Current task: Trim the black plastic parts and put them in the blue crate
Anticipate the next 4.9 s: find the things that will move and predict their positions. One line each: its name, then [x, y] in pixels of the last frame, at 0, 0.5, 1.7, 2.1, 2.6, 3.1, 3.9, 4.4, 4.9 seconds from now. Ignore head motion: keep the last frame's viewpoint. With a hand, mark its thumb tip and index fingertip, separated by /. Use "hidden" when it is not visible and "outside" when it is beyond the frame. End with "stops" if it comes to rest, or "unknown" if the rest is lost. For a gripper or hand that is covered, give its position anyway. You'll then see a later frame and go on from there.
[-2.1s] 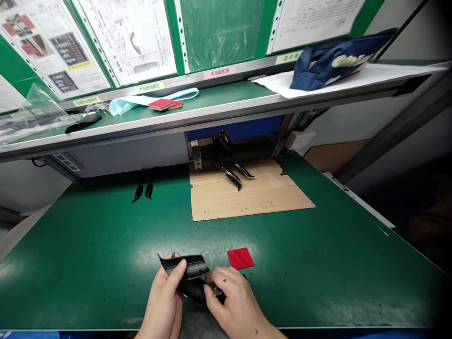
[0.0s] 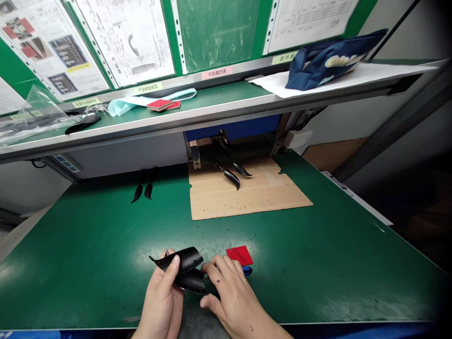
pair of curved black plastic parts: [184, 271] [186, 271] [190, 272] [190, 273] [192, 278] [195, 286] [262, 304] [336, 334] outside
blue utility knife: [233, 274] [235, 275] [237, 273] [237, 274] [240, 283] hidden hidden hidden hidden
left hand: [176, 254]/[178, 251] [178, 254]/[178, 252] [184, 259]/[180, 260] [184, 259]/[180, 260] [187, 264]/[182, 266] [190, 271]/[184, 270] [270, 291]/[261, 281] unknown
right hand: [201, 305]/[202, 272] [202, 303]/[202, 273] [202, 299]/[210, 289] [201, 296]/[211, 290] [200, 296]/[214, 303] [212, 320]/outside outside outside outside

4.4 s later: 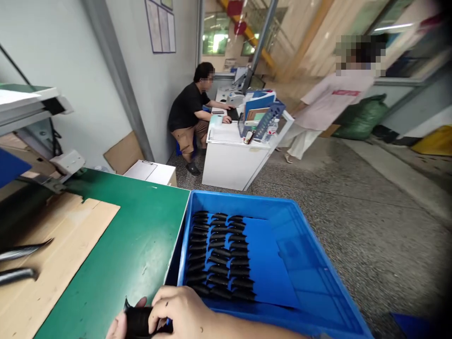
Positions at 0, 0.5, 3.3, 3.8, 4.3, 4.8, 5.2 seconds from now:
pair of curved black plastic parts: [140, 320] [170, 280] hidden hidden hidden hidden hidden
blue utility knife: hidden hidden outside [77, 327] [111, 273] stops
cluster of moulded black plastic parts: [14, 264] [14, 264] [14, 264] [31, 259] hidden hidden hidden
right hand: outside/[150, 331] [171, 305]/[176, 279] outside unknown

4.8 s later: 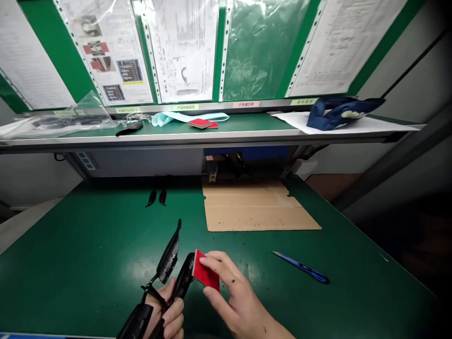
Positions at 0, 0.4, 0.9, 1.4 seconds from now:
red sanding pad: [206, 271] [190, 293] [208, 266] [213, 254]
cluster of moulded black plastic parts: [160, 290] [158, 294] [175, 274] [184, 256]
left hand: [179, 274]/[169, 310] [180, 275]/[177, 306] [188, 265]/[178, 298] [188, 253]/[191, 269]
right hand: [209, 287]/[200, 263] [194, 314]/[182, 291] [211, 276]/[199, 254] [221, 251]/[203, 246]

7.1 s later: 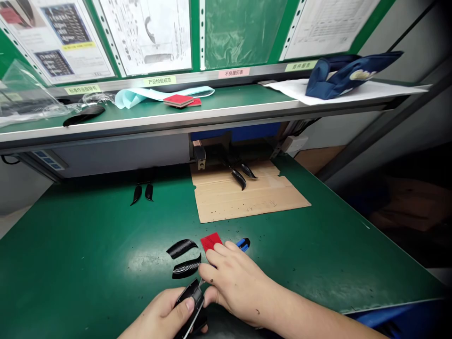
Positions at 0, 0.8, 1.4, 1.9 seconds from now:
blue utility knife: [232, 254] [222, 281] [230, 261] [232, 265]
cluster of moulded black plastic parts: [189, 307] [185, 299] [184, 305] [186, 309]
left hand: [197, 294]/[207, 307] [191, 280]/[197, 286] [187, 282]/[194, 284] [194, 288]/[196, 301]
right hand: [198, 297]/[210, 280] [212, 288]/[212, 286] [192, 309]/[205, 280] [195, 306]/[207, 291]

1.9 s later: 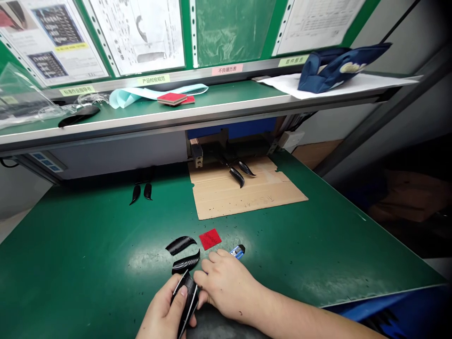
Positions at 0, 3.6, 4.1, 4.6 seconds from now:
blue utility knife: [229, 258] [223, 267] [219, 278] hidden
curved black plastic part: [186, 263] hidden hidden [164, 283]
right hand: [192, 299]/[204, 284] [171, 326]/[191, 289] [172, 329]/[199, 316] [197, 296]/[211, 301]

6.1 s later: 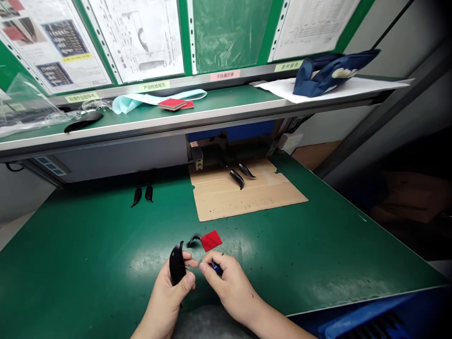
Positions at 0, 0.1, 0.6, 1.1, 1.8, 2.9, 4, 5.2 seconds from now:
blue utility knife: [214, 268] [216, 266] [238, 219] [203, 247] [211, 273] [225, 267] [213, 281] [211, 286]
curved black plastic part: [177, 266] [173, 265] [172, 269] [158, 261] hidden hidden hidden hidden
curved black plastic part: [194, 241] [194, 241] [206, 210] [191, 261] [171, 272] [172, 282] [174, 280] [173, 276]
left hand: [193, 269]/[188, 255] [187, 260]/[184, 254] [185, 261]/[181, 258] [174, 260]/[169, 263] [175, 278]/[169, 256] [183, 295]/[172, 265] [186, 290]/[173, 264] [181, 288]/[170, 263]
right hand: [202, 262]/[205, 274] [205, 260]/[208, 270] [214, 216]/[214, 208] [201, 244]/[193, 249] [192, 292]/[191, 270] [188, 308]/[200, 287] [192, 301]/[201, 288] [192, 294]/[202, 288]

